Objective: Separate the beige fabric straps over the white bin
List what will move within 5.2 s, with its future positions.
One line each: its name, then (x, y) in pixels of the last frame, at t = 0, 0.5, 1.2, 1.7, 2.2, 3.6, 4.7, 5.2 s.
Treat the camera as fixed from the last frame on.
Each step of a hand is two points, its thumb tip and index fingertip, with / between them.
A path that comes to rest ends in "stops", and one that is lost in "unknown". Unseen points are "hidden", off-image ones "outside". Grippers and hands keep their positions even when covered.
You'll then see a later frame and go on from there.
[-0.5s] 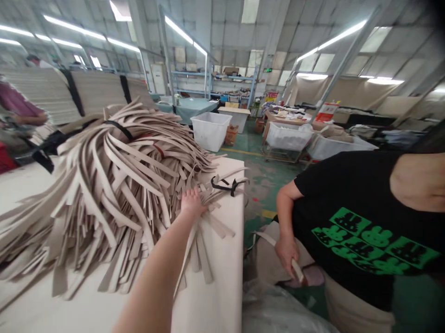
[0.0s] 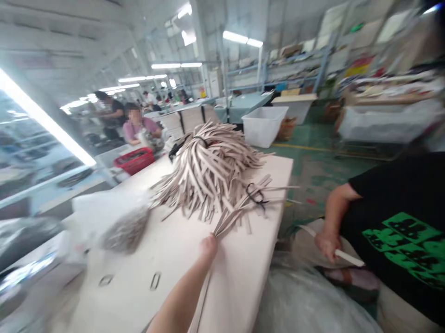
beige fabric strap: hidden outside (141, 332) stops
long beige fabric straps: (221, 227) (188, 290) stops
black tie band: (256, 195) (260, 229) (260, 229) (260, 229) (260, 229) (260, 229) hidden hidden
left hand: (213, 239)/(214, 239) outside unknown

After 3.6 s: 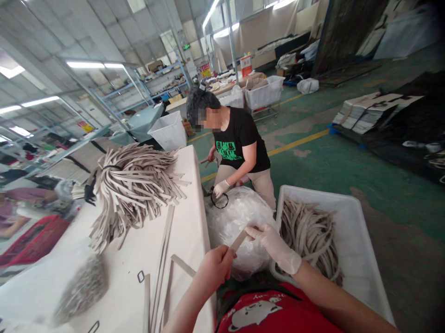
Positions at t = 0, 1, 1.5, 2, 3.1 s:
beige fabric strap: (235, 246) (298, 229) (313, 242) (312, 253) (300, 218)
clear plastic sleeve: (249, 230) (313, 216) (321, 225) (314, 245) (299, 195)
left hand: (236, 245)/(238, 258) (290, 241)/(281, 255) (310, 245)/(302, 261) (309, 251)/(304, 266) (293, 222)/(291, 234)
right hand: (241, 231)/(242, 234) (295, 230)/(288, 231) (311, 239)/(308, 245) unknown

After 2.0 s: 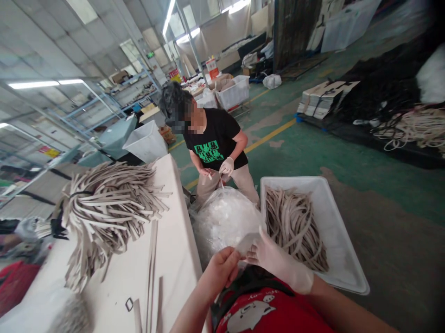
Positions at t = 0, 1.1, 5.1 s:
beige fabric strap: (238, 252) (229, 223) hidden
clear plastic sleeve: (248, 241) (238, 196) hidden
left hand: (240, 249)/(244, 262) (232, 223)/(234, 235) (177, 240)/(181, 237)

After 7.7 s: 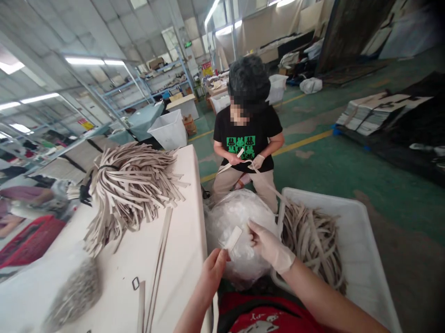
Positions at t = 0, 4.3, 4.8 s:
left hand: (226, 250)/(228, 262) (252, 236)/(250, 251) (249, 238)/(247, 252)

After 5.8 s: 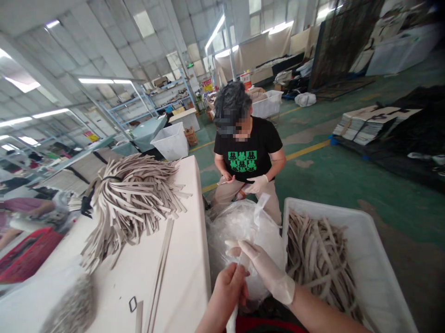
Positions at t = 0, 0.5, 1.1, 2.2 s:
beige fabric strap: (240, 268) (232, 263) (231, 262) (216, 311)
clear plastic sleeve: (253, 231) (242, 238) (234, 252) (224, 258)
left hand: (244, 265)/(247, 279) (232, 262)/(235, 277) (234, 260)/(236, 274) (224, 274)/(228, 286)
right hand: (242, 242)/(230, 244) (234, 244)/(223, 244) (233, 238)/(220, 241) (224, 241)/(218, 250)

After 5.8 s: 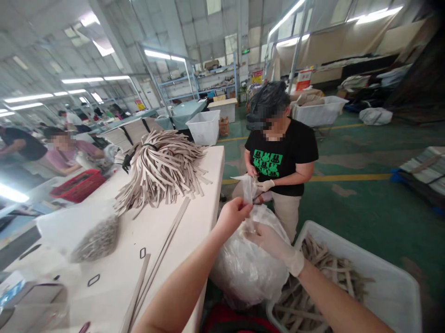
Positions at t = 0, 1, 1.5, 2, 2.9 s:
beige fabric strap: (137, 290) (137, 290) (101, 253) (145, 254) (171, 260)
left hand: (247, 206)/(244, 211) (174, 258)/(178, 253) (126, 258)/(128, 257) (155, 259)/(155, 264) (192, 261)/(188, 269)
right hand: (243, 235)/(242, 238) (175, 250)/(174, 254) (169, 233)/(171, 234) unknown

